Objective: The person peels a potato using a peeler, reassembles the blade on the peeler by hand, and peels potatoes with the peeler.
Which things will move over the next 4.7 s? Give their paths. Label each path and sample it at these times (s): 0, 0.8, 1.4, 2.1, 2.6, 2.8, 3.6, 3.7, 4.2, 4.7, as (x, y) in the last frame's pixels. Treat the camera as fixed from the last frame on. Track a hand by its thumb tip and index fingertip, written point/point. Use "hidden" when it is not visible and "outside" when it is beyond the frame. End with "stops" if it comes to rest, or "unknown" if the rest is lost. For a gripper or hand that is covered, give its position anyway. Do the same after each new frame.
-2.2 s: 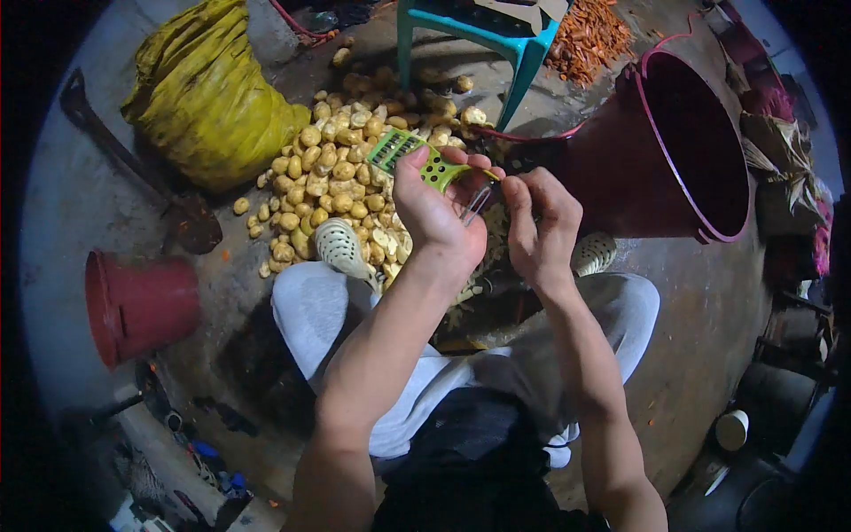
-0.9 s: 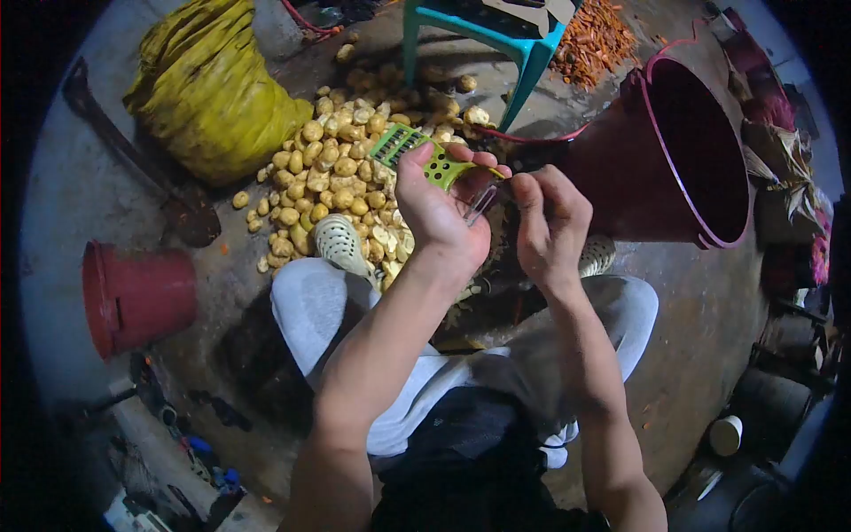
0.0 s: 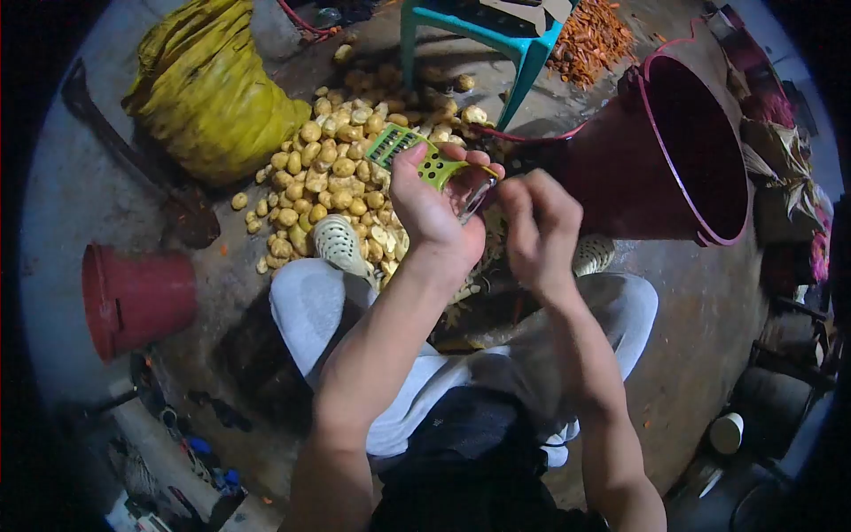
green peeler with grater: (428, 162) (428, 138) (423, 155) (419, 155) stops
left hand: (419, 146)/(453, 156) (438, 147)/(465, 106) (423, 156)/(449, 122) (422, 158)/(441, 126) stops

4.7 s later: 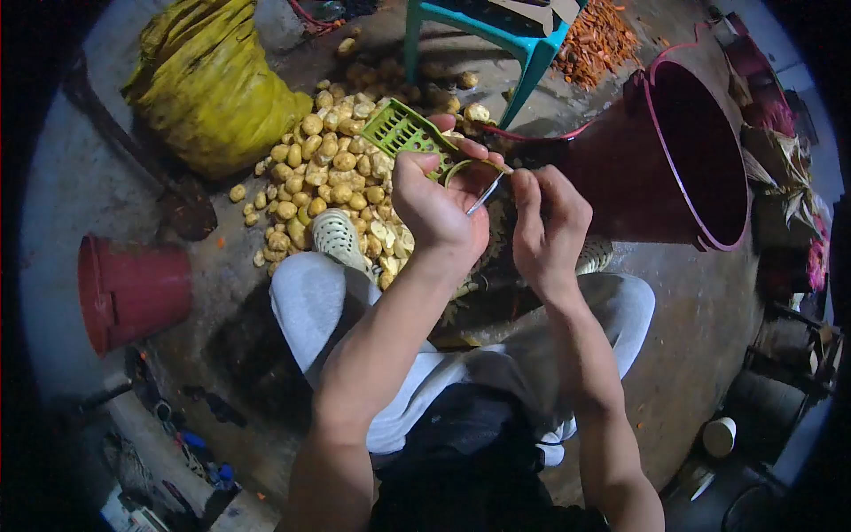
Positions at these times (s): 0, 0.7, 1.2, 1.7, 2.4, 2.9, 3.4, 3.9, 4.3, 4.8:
left hand: (427, 152)/(447, 121) (425, 152)/(444, 120) (423, 151)/(442, 119) (422, 150)/(443, 119) (431, 111)/(425, 103) (411, 136)/(462, 89) (405, 141)/(454, 103) (406, 141)/(451, 107) stops
right hand: (514, 180)/(522, 190) (513, 177)/(519, 188) (504, 185)/(510, 198) (485, 202)/(495, 213) (531, 174)/(533, 191) (517, 179)/(519, 195) (510, 182)/(520, 193) (491, 196)/(504, 212) (503, 188)/(508, 198) (487, 200)/(494, 211)

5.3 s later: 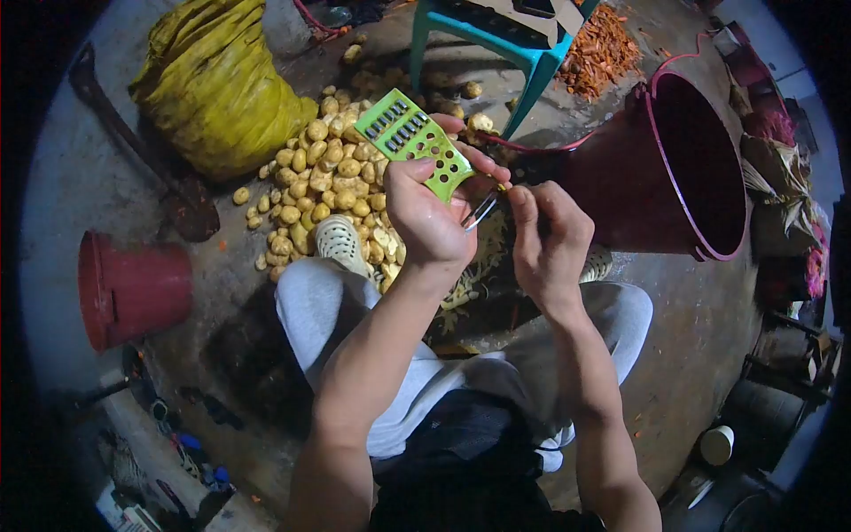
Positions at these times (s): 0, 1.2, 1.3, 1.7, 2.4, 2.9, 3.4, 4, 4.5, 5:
right hand: (511, 195)/(521, 211) (521, 185)/(521, 205) (520, 185)/(523, 204) (515, 188)/(524, 205) (515, 193)/(525, 206) (507, 203)/(516, 219) (512, 197)/(519, 211) (509, 199)/(518, 212) (516, 189)/(526, 205) (493, 208)/(505, 226)

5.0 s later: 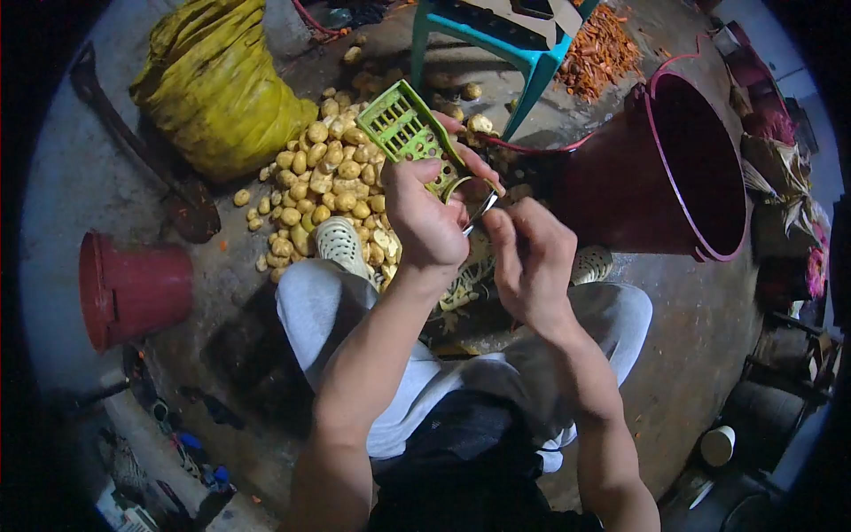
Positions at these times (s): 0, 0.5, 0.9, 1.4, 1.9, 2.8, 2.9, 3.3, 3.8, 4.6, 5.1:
green peeler with grater: (424, 150) (425, 151) (417, 142) (420, 152) (420, 157) (418, 151) (423, 150) (546, 188) (613, 255) (581, 266) (571, 254)
small knife: hidden hidden (511, 197) hidden hidden (615, 231) (622, 240) (641, 242) (607, 245) (598, 254) (591, 243)
left hand: (422, 158)/(451, 123) (422, 156)/(448, 121) (430, 134)/(419, 112) (420, 156)/(461, 124) (416, 158)/(455, 123) (419, 157)/(458, 123) (429, 151)/(466, 123) (550, 220)/(544, 193) (553, 273)/(544, 234) (459, 164)/(454, 144) (386, 129)/(368, 117)
right hand: (491, 213)/(504, 230) (497, 212)/(509, 228) (522, 189)/(526, 212) (510, 191)/(517, 210) (500, 200)/(508, 216) (613, 184)/(605, 202) (618, 205)/(612, 217) (630, 244)/(636, 239) (625, 255)/(627, 236) (593, 269)/(582, 260) (593, 258)/(580, 248)

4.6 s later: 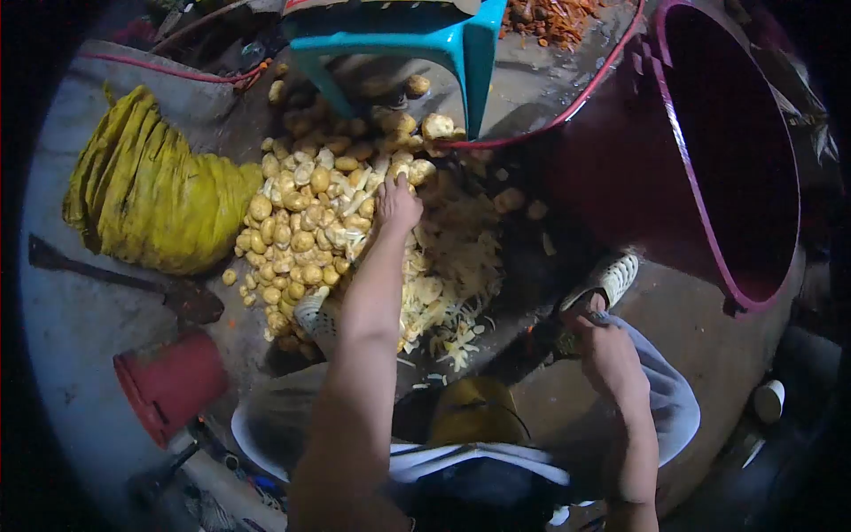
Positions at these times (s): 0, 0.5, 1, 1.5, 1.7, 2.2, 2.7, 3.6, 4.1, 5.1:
green peeler with grater: (574, 340) (558, 330) (555, 338) (542, 338) (529, 393) (494, 439) (500, 425) (498, 442) (550, 396) (491, 448)
small knife: (598, 321) (588, 308) (582, 312) (576, 321) (600, 374) (569, 427) (583, 402) (558, 420) (620, 377) (559, 429)
potato: hidden (317, 178) (300, 202) (400, 278) (423, 357) (421, 438) (423, 422) (437, 432) (430, 432) (437, 433)
left hand: (414, 200)/(402, 176) (320, 185)/(296, 178) (285, 205)/(287, 194) (375, 252)/(396, 251) (409, 331)/(423, 336) (405, 416)/(409, 423) (408, 403)/(412, 406) (418, 414)/(425, 414) (405, 414)/(416, 417) (412, 409)/(418, 411)
right hand: (589, 345)/(577, 329) (588, 335)/(572, 318) (574, 347)/(558, 330) (544, 349)/(572, 313) (504, 412)/(546, 373) (503, 447)/(521, 429) (502, 435)/(541, 396) (493, 447)/(522, 421) (530, 419)/(566, 368) (499, 447)/(522, 433)

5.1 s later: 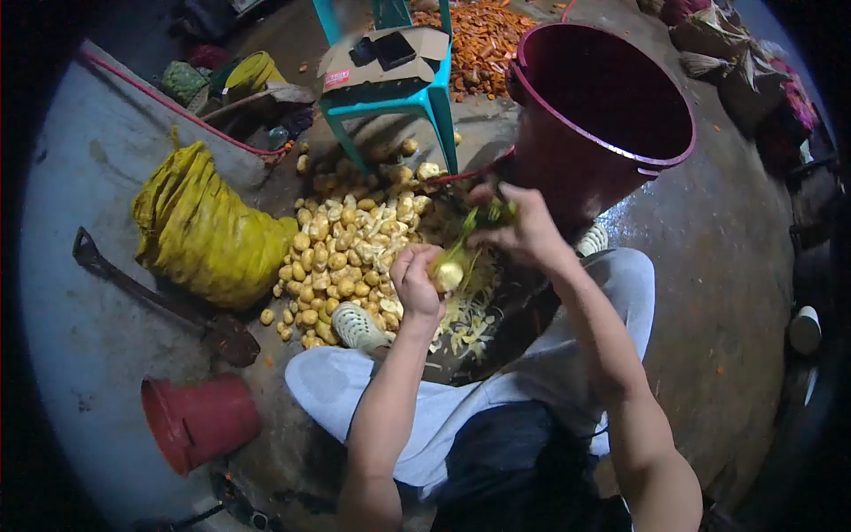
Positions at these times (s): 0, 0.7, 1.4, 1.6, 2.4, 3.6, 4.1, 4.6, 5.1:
green peeler with grater: (469, 229) (490, 209) (481, 221) (506, 198) (501, 191) (478, 220) (494, 188) (470, 231) (490, 195)
small knife: (497, 197) (525, 183) (510, 187) (540, 170) (541, 169) (474, 177) (496, 143) (462, 199) (490, 150)
potato: (445, 274) (432, 253) (453, 260) (450, 260) (446, 259) (451, 252) (448, 254) (446, 250) (451, 261)
left hand: (425, 249)/(429, 251) (415, 236)/(421, 222) (464, 287)/(451, 235) (456, 288)/(450, 232) (442, 284)/(440, 233) (456, 279)/(439, 229) (445, 285)/(443, 225) (448, 285)/(435, 225) (447, 298)/(443, 229)
right hand: (476, 234)/(477, 201) (484, 221)/(488, 184) (478, 234)/(485, 196) (502, 204)/(511, 177) (497, 200)/(505, 175) (474, 203)/(477, 183) (491, 163)/(497, 153) (470, 198)/(472, 180) (488, 166)/(497, 158)

